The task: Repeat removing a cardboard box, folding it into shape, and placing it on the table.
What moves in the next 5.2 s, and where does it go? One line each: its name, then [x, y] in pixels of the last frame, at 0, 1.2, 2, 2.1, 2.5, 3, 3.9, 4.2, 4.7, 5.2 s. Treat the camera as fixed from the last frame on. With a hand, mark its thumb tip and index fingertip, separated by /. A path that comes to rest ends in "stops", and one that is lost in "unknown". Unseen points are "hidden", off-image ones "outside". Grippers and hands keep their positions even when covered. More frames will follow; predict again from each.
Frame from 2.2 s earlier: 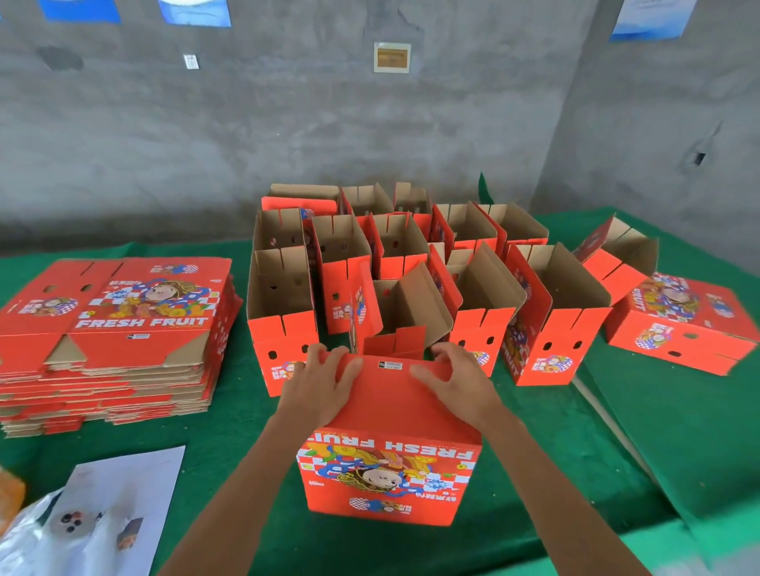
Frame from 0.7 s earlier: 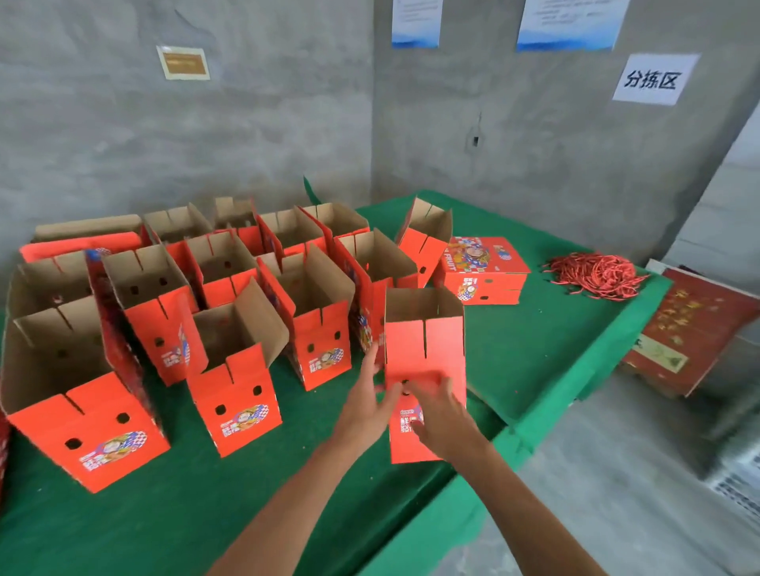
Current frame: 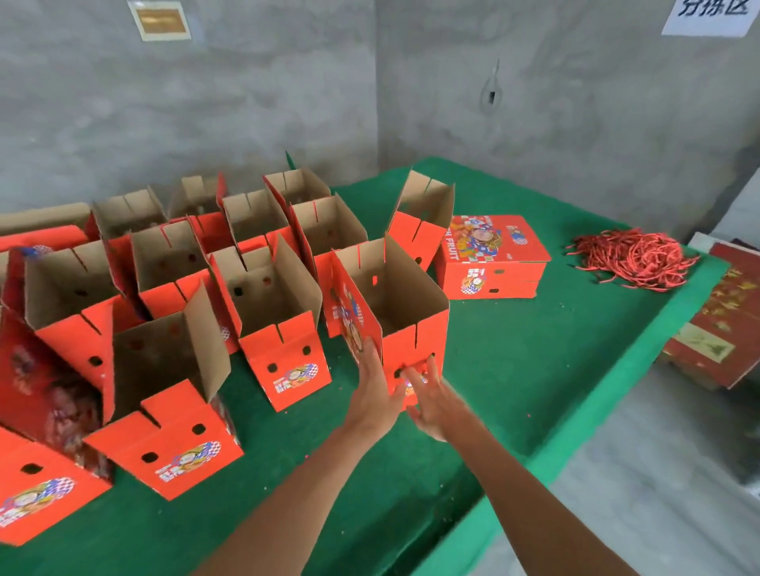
left hand: [406, 377]/[370, 334] outside outside outside unknown
right hand: [413, 407]/[402, 373] outside outside outside outside outside [104, 470]/[139, 441] [166, 442]/[166, 432] [38, 519]/[58, 456] [91, 522]/[63, 506]

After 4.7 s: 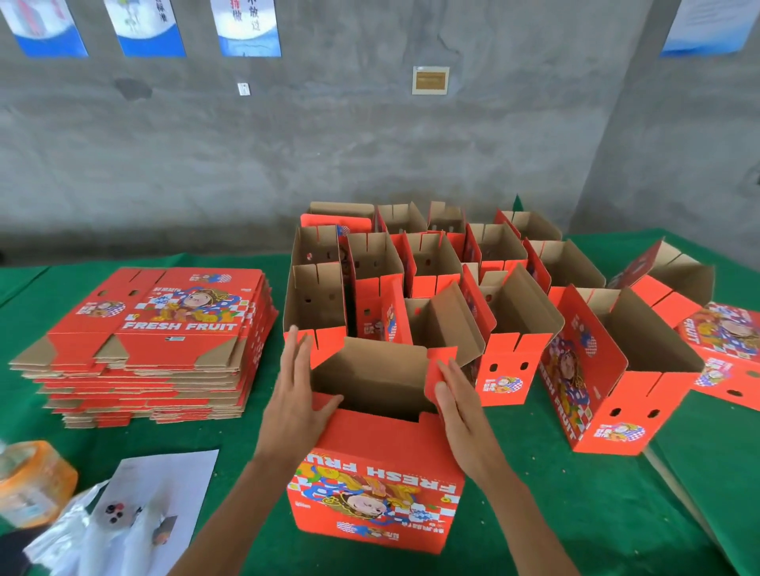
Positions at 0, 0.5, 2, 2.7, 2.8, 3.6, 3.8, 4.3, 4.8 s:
red fruit cardboard box: [378, 449] [379, 469] [412, 457] [576, 441] [569, 445] [541, 365] [543, 364] [522, 372] [522, 372]
left hand: [344, 397]/[311, 335] [333, 378]/[337, 387] [383, 378]/[356, 389] [545, 416]/[538, 405] [565, 433]/[533, 410] [541, 393]/[508, 359] [537, 392]/[509, 364] [326, 352]/[320, 338] [135, 370]/[121, 352]
right hand: [433, 385]/[437, 356] [431, 405]/[419, 388] [509, 438]/[492, 474] [556, 510]/[556, 492] [550, 520]/[549, 498] [525, 446]/[518, 419] [534, 429]/[527, 421] [378, 349]/[389, 327] [203, 361]/[216, 345]

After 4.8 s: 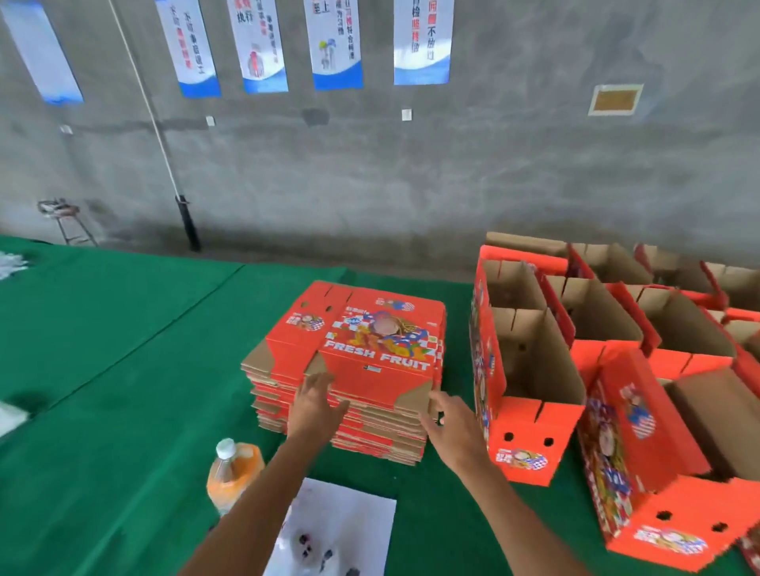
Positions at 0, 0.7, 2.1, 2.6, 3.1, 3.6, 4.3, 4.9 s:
red fruit cardboard box: [354, 338] [356, 329] outside outside outside outside outside outside
left hand: [348, 402]/[335, 378] [309, 378]/[288, 365] [383, 387]/[389, 364] [504, 469]/[520, 468] outside/[580, 543] outside/[564, 523] outside/[720, 536] [655, 511]/[672, 464]
right hand: [419, 411]/[427, 393] [401, 370]/[421, 370] outside outside outside outside outside outside

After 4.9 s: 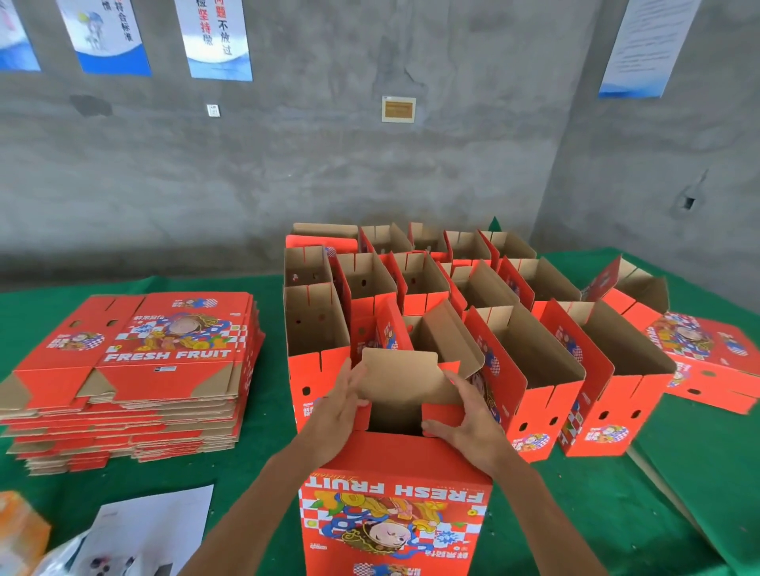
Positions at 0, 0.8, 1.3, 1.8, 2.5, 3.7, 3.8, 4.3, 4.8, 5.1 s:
red fruit cardboard box: [395, 475] [395, 498] [332, 479] [291, 470] [334, 439] [344, 393] stops
red fruit cardboard box: [133, 347] [133, 347] [133, 347] [133, 347] [133, 347] [133, 347] [133, 347] [118, 342] [101, 327] [85, 355]
left hand: [360, 395]/[368, 361] [375, 410]/[362, 393] [258, 415]/[255, 426] [200, 476]/[190, 512] [328, 474]/[291, 435] [205, 391]/[204, 373] [166, 380]/[154, 359] [95, 394]/[51, 385] [47, 389]/[54, 393] outside
right hand: [423, 421]/[443, 372] [413, 422]/[430, 405] [396, 402]/[406, 452] [304, 396]/[331, 387] [326, 528]/[312, 488] [232, 408]/[237, 399] [214, 385]/[226, 374] [201, 377]/[209, 380] [201, 334]/[205, 317] [212, 314]/[206, 308]

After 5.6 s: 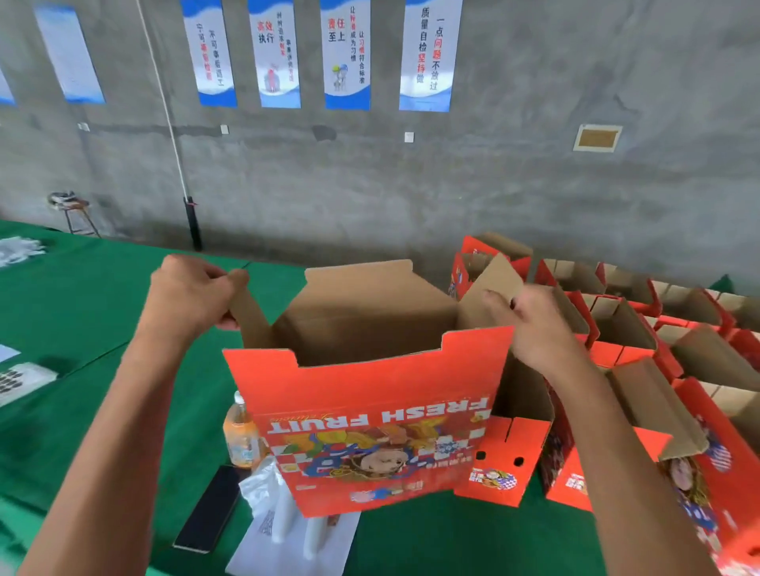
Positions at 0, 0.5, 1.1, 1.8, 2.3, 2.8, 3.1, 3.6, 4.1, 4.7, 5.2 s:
red fruit cardboard box: [374, 392] [531, 510] [598, 550] [611, 551] [627, 556] [616, 549] [622, 572] [621, 572] [622, 569] [621, 573] outside
left hand: [238, 276]/[241, 299] [410, 372]/[404, 393] [491, 456]/[517, 459] [545, 474]/[541, 438] [571, 480]/[598, 434] [576, 468]/[576, 441] [554, 463]/[573, 436] [601, 503]/[573, 434] [583, 463]/[564, 433] [574, 459]/[552, 435] [654, 488]/[680, 544]
right hand: [481, 291]/[496, 323] [666, 444]/[694, 491] outside [731, 520]/[731, 491] [702, 495]/[700, 467] [664, 489]/[674, 456] [688, 532]/[667, 488] [644, 533]/[665, 487] [757, 506]/[728, 543] outside outside

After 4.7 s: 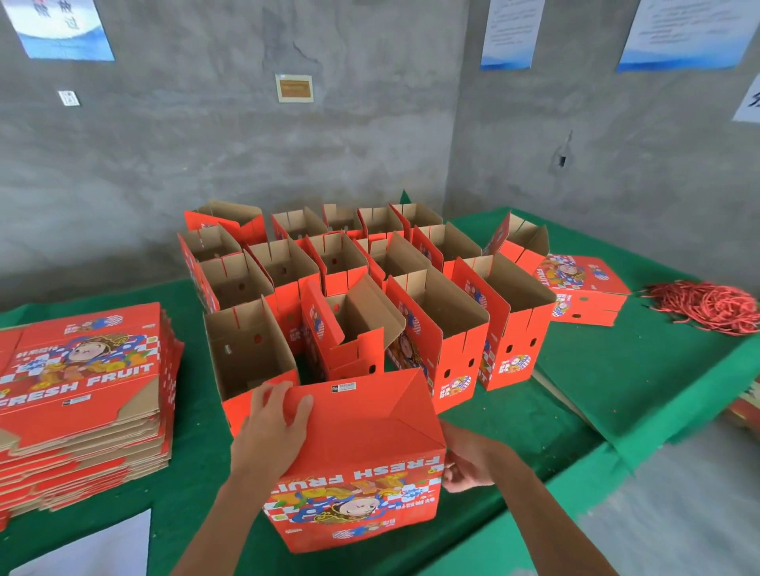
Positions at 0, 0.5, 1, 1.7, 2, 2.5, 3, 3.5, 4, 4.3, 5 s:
red fruit cardboard box: [356, 461] [448, 441] [602, 380] [644, 345] [618, 315] [580, 281] [586, 277] [605, 275] hidden hidden hidden
left hand: [307, 393]/[291, 381] [364, 379]/[392, 407] [571, 391]/[560, 366] [629, 385]/[600, 350] [610, 356]/[583, 328] [576, 338]/[552, 312] [575, 329]/[560, 320] [500, 343]/[497, 343] [288, 434]/[286, 432] [148, 475]/[152, 476] outside
right hand: [422, 412]/[426, 455] [467, 359]/[475, 356] [574, 409]/[567, 372] [615, 404]/[612, 377] [602, 376]/[598, 353] [575, 357]/[567, 338] [588, 339]/[580, 330] [564, 331]/[557, 321] [386, 386]/[381, 376] [280, 407]/[277, 393] [131, 407]/[151, 390]

